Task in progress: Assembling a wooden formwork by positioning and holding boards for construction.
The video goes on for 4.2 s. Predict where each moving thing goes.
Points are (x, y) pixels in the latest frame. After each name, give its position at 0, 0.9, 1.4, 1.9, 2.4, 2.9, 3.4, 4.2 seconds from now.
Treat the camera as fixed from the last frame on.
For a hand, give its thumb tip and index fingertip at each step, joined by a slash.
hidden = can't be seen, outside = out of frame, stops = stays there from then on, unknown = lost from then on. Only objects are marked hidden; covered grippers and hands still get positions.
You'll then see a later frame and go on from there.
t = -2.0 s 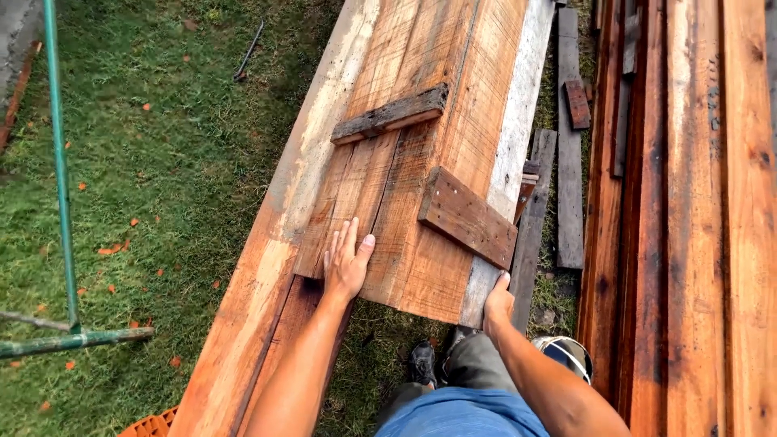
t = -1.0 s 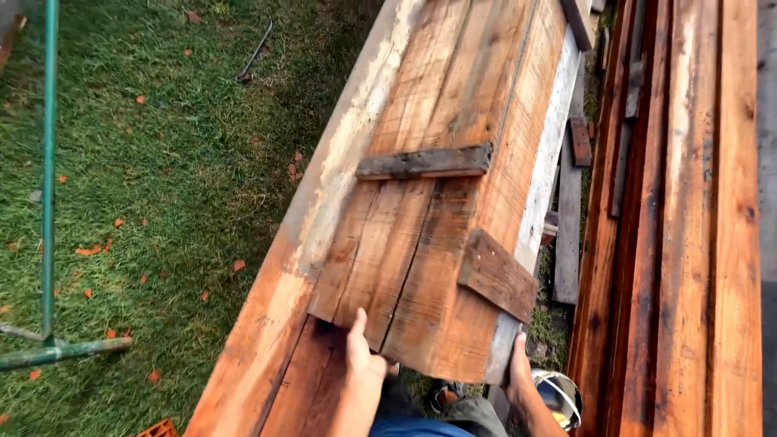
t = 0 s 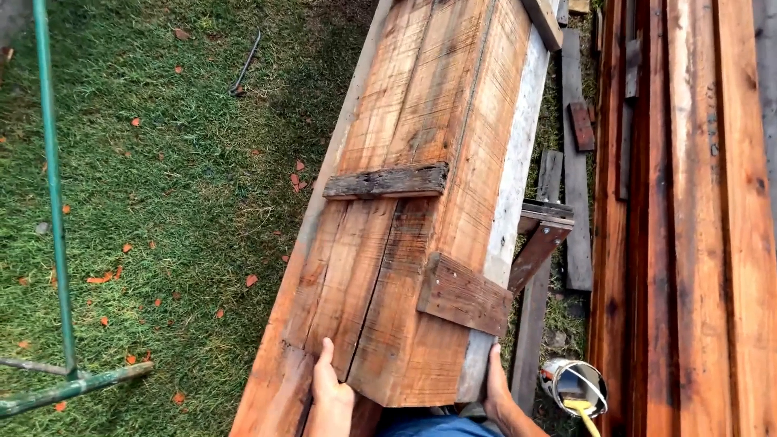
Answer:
wooden formwork with cross battens: (431, 200) (435, 207) (443, 214) (444, 213) (444, 219) (443, 219) (448, 224) (442, 215)
left hand: (329, 338)/(343, 336) (337, 350)/(353, 349) (388, 300)/(364, 283) (389, 300)/(361, 284) (388, 303)/(361, 286) (387, 304)/(361, 287) (375, 317)/(355, 297) (372, 318)/(344, 302)
right hand: (499, 345)/(474, 350) (507, 349)/(485, 361) (509, 347)/(495, 355) (509, 348)/(500, 349) (510, 356)/(491, 366) (511, 355)/(489, 367) (515, 359)/(489, 371) (512, 353)/(500, 356)

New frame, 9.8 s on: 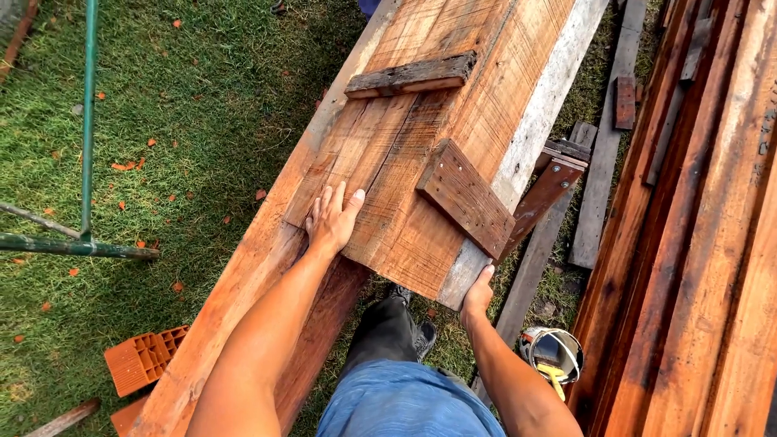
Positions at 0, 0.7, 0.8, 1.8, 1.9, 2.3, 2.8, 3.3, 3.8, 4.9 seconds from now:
wooden formwork with cross battens: (455, 112) (455, 114) (454, 115) (455, 115) (453, 115) (453, 115) (449, 124) (434, 160) (433, 155) (441, 136)
right hand: (489, 261)/(471, 279) (489, 263)/(471, 278) (491, 266)/(475, 276) (489, 265)/(473, 283) (490, 265)/(473, 283) (491, 265)/(473, 282) (491, 259)/(470, 278) (488, 262)/(473, 279) (492, 267)/(477, 276) (500, 267)/(486, 273)

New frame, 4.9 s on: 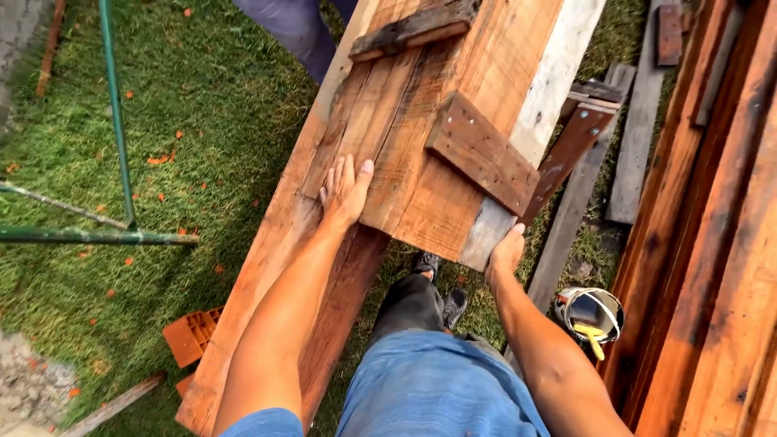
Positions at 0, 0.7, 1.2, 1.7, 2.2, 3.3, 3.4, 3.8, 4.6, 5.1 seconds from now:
wooden formwork with cross battens: (452, 91) (450, 98) (449, 104) (444, 109) (435, 112) (455, 72) (455, 72) (455, 71) (458, 65) (460, 67)
right hand: (523, 224)/(510, 233) (530, 221)/(522, 227) (529, 220)/(521, 225) (498, 236)/(518, 237) stops

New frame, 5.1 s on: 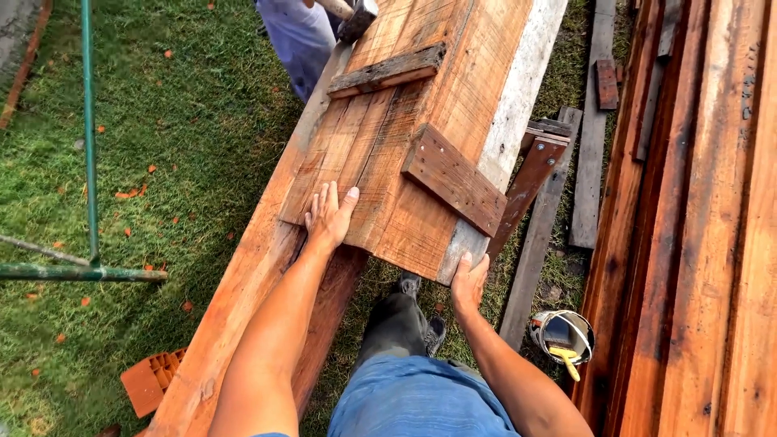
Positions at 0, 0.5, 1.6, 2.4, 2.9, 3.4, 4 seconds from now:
wooden formwork with cross battens: (432, 104) (431, 90) (435, 97) (455, 84) (434, 81) (437, 66) (434, 91)
left hand: (356, 187)/(333, 184) (344, 191)/(329, 182) (344, 194)/(333, 184) stops
right hand: (470, 255)/(488, 255) (465, 253)/(485, 251) (473, 256)/(487, 269) (536, 256)/(537, 262) (514, 292)/(524, 295) (488, 266)/(502, 258) (474, 255)/(472, 258)

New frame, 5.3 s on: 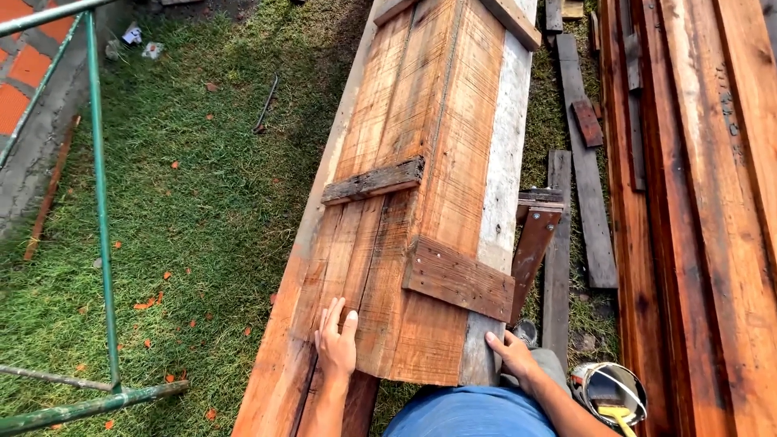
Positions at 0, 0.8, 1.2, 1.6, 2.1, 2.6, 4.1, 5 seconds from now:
right hand: (487, 333)/(486, 339) (487, 335)/(485, 336) (487, 334)/(485, 337) (486, 334)/(485, 339) (501, 323)/(484, 335) (511, 327)/(496, 340) stops

